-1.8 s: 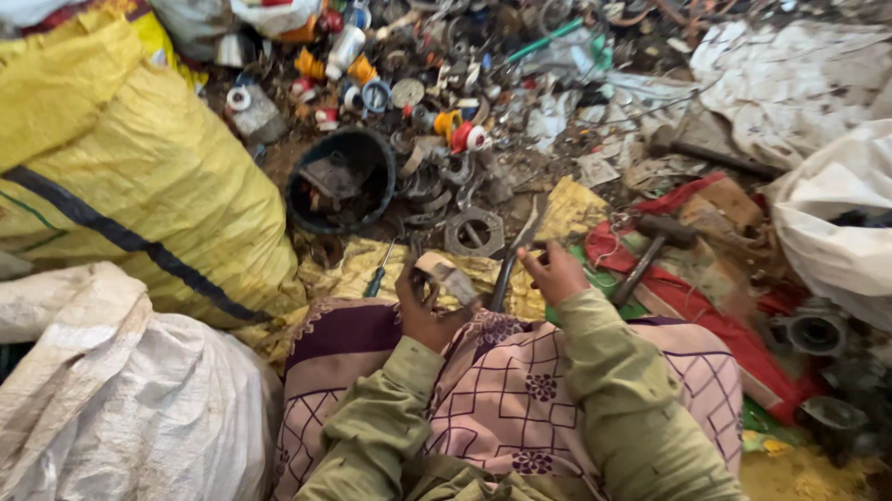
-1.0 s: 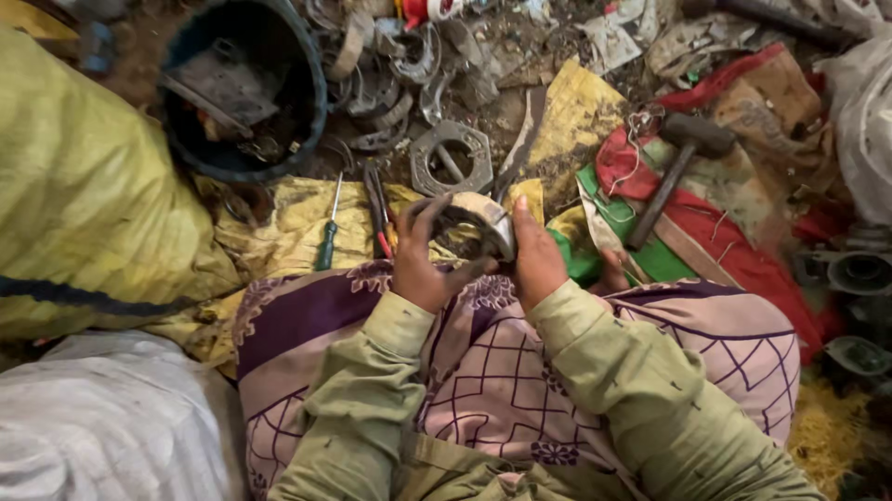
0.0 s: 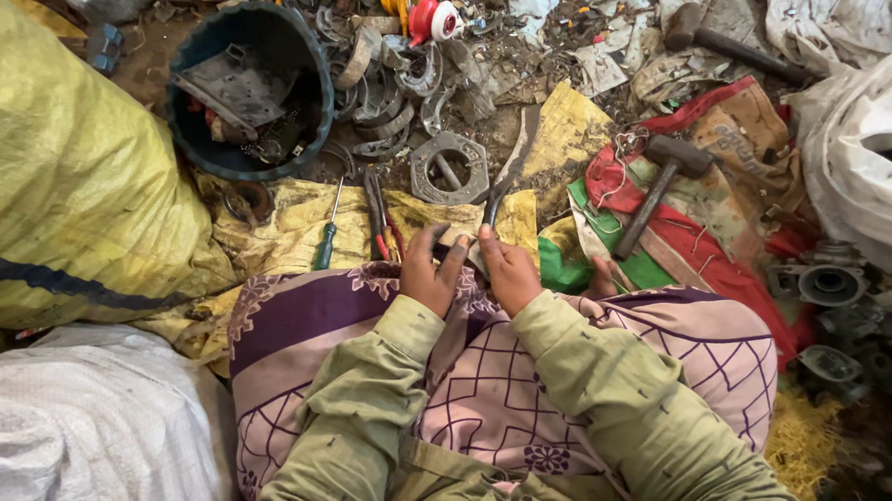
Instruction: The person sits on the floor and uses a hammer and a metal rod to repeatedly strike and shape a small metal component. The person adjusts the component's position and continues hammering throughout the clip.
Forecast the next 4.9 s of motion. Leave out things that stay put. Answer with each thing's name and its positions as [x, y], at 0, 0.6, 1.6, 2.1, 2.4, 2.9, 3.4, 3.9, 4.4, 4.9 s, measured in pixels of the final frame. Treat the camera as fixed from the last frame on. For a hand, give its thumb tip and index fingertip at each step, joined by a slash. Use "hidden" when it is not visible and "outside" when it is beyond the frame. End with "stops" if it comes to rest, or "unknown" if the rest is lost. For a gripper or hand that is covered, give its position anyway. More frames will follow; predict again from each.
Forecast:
curved metal brake shoe with tan lining: [464, 253] [468, 250] [469, 244] [466, 244] [466, 245] [473, 247] [482, 246] [487, 245] [492, 256] [448, 217]
left hand: [464, 243]/[445, 228] [469, 249]/[465, 235] [473, 265]/[451, 240] [463, 262]/[450, 238] [461, 262]/[449, 238] [479, 265]/[465, 239] [454, 244]/[467, 236] [470, 270]/[477, 231] [490, 305]/[489, 262] [475, 248]/[449, 215]
right hand: [485, 232]/[482, 270] [497, 228]/[492, 269] [526, 208]/[496, 221] [485, 238]/[494, 216] [518, 216]/[514, 209] [495, 225]/[496, 213] [522, 211]/[511, 210] [528, 208]/[515, 210] [523, 201]/[507, 200] [511, 199]/[505, 200]

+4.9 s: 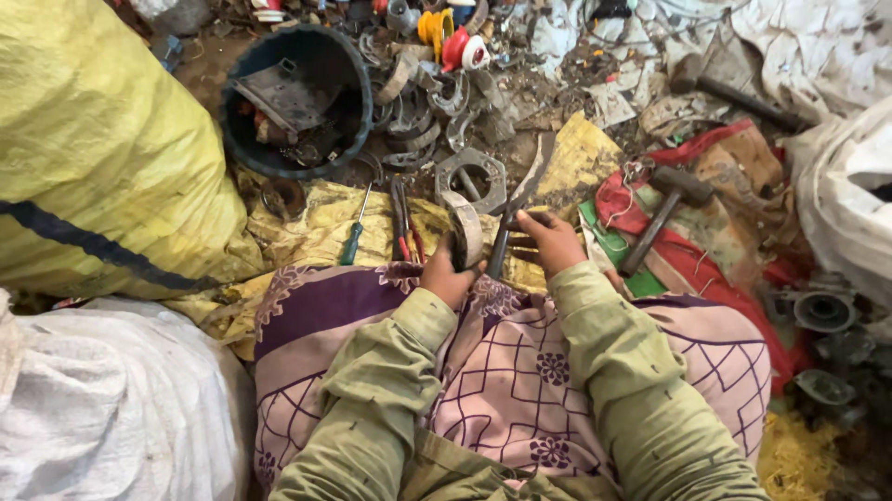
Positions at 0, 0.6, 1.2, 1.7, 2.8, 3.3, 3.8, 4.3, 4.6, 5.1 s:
curved metal brake shoe with tan lining: [463, 230] [452, 203] [456, 213] [477, 182] [494, 194] [493, 197] [493, 198] [489, 200] stops
long dark metal blade with rod handle: [519, 202] [527, 201] [542, 198] [590, 145] [677, 106] [619, 126] [571, 142] hidden hidden hidden
left hand: [487, 261]/[464, 229] [462, 222]/[451, 210] [454, 228]/[437, 208] [468, 203]/[455, 180] [462, 206]/[471, 184] [458, 205]/[468, 185] [461, 213]/[469, 188] [457, 209]/[466, 185] [452, 208]/[463, 186] [451, 213]/[463, 187]
right hand: [524, 217]/[517, 219] [492, 265]/[517, 261] [525, 236]/[526, 238] [586, 212]/[599, 197] [632, 185]/[619, 198] [596, 201]/[591, 208] [568, 220]/[577, 203] [562, 220]/[564, 251] [550, 214]/[558, 238] [556, 207]/[568, 211]

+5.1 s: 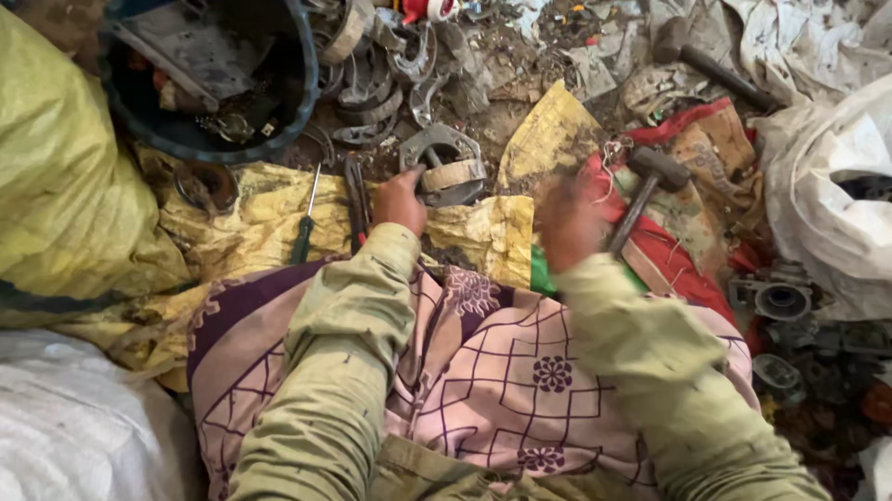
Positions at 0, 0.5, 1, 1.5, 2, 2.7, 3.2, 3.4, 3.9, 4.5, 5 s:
long dark metal blade with rod handle: hidden hidden hidden hidden hidden [460, 143] [470, 138] [579, 103] [555, 109] [632, 114] [603, 106]
right hand: [531, 190]/[542, 193] [526, 195]/[533, 207] [518, 197]/[527, 209] [514, 207]/[528, 209] [514, 197]/[526, 201] [487, 211]/[506, 229] [487, 209]/[505, 234] [561, 170]/[545, 200] [546, 176]/[539, 200] [567, 176]/[562, 190] [556, 182]/[551, 192]

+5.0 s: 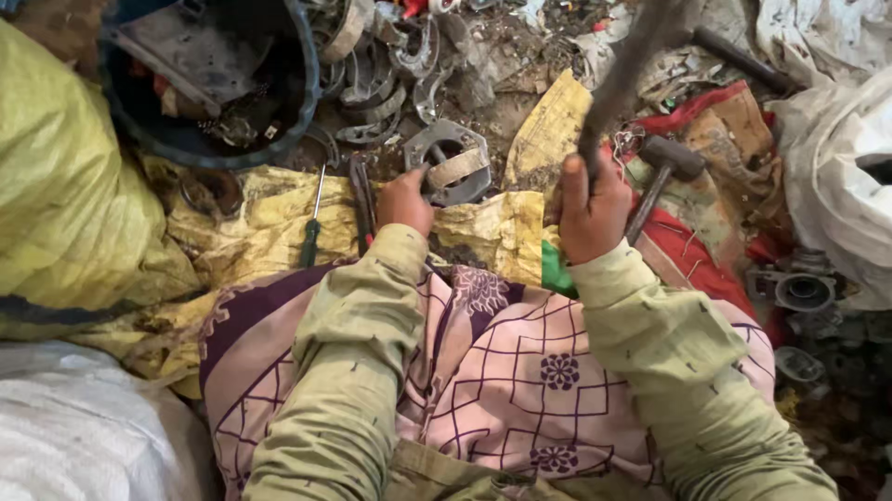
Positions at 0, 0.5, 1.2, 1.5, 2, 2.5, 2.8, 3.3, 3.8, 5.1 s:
long dark metal blade with rod handle: [613, 95] [594, 87] [478, 132] [569, 96] [552, 100] [523, 115] [477, 154] hidden hidden [490, 113]
right hand: [566, 175]/[561, 185] [570, 160]/[560, 186] [505, 204]/[501, 189] [554, 169]/[554, 180] [557, 169]/[548, 199] [530, 172]/[533, 203] [498, 201]/[521, 216] [513, 179]/[526, 186] [531, 194]/[537, 206] [512, 177]/[523, 217]

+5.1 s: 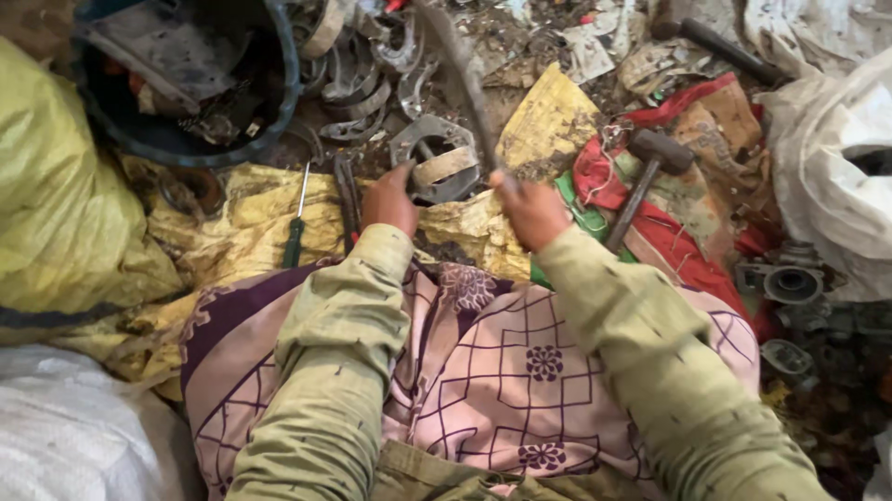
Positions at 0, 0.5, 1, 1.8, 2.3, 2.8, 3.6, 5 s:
curved metal brake shoe with tan lining: [445, 168] [446, 170] [443, 168] [448, 173] [435, 173] [455, 174] [467, 179] [445, 168]
long dark metal blade with rod handle: [477, 109] [477, 107] [473, 124] [633, 73] [574, 79] [547, 112] [509, 114] [452, 139]
left hand: [409, 196]/[410, 161] [412, 194]/[414, 162] [405, 195]/[411, 162] [413, 198]/[415, 165] [397, 193]/[402, 169] [418, 200]/[419, 165] [429, 196]/[437, 167] [417, 195]/[421, 170]
right hand: [500, 173]/[512, 213] [503, 185]/[511, 179] [497, 191]/[513, 224] [584, 144]/[574, 163] [555, 149]/[545, 181] [536, 182]/[538, 192] [528, 174]/[537, 206] [489, 202]/[509, 224]

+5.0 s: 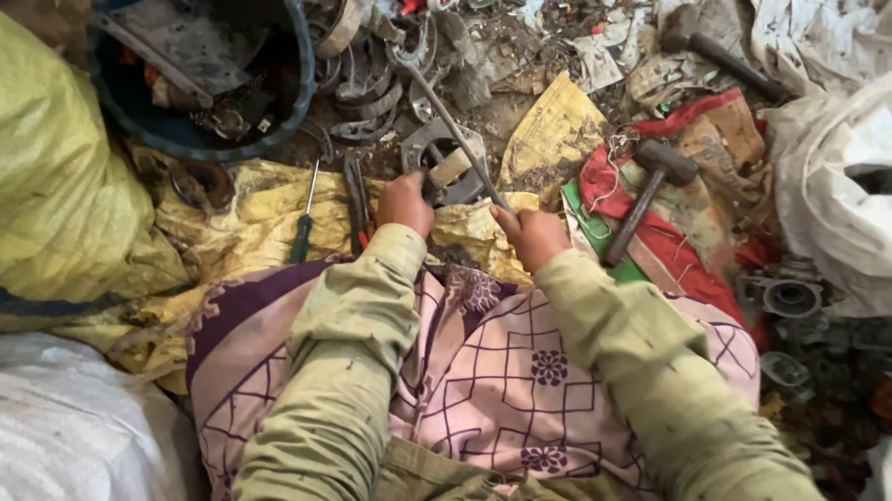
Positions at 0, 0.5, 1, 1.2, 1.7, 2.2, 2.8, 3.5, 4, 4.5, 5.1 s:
curved metal brake shoe with tan lining: [452, 170] [455, 170] [456, 173] [462, 172] [457, 167] [465, 168] stops
long dark metal blade with rod handle: [460, 142] [477, 128] [464, 136] [554, 130] [547, 114] [539, 116] [559, 125] [522, 121] [533, 115] [564, 96] [497, 133]
left hand: [422, 195]/[427, 171] [419, 194]/[425, 170] [419, 196]/[425, 169] [420, 194]/[428, 165] [420, 193]/[424, 168] [424, 193]/[430, 170] [427, 196]/[431, 173] [436, 199]/[433, 176] stops
right hand: [494, 206]/[513, 228] [501, 189]/[512, 203] [496, 201]/[517, 221] [551, 181]/[554, 186] [554, 174]/[546, 204] [552, 186]/[544, 219] [544, 196]/[540, 213] [533, 180]/[539, 216] [542, 185]/[542, 212] [564, 185]/[559, 214] [519, 183]/[534, 217]

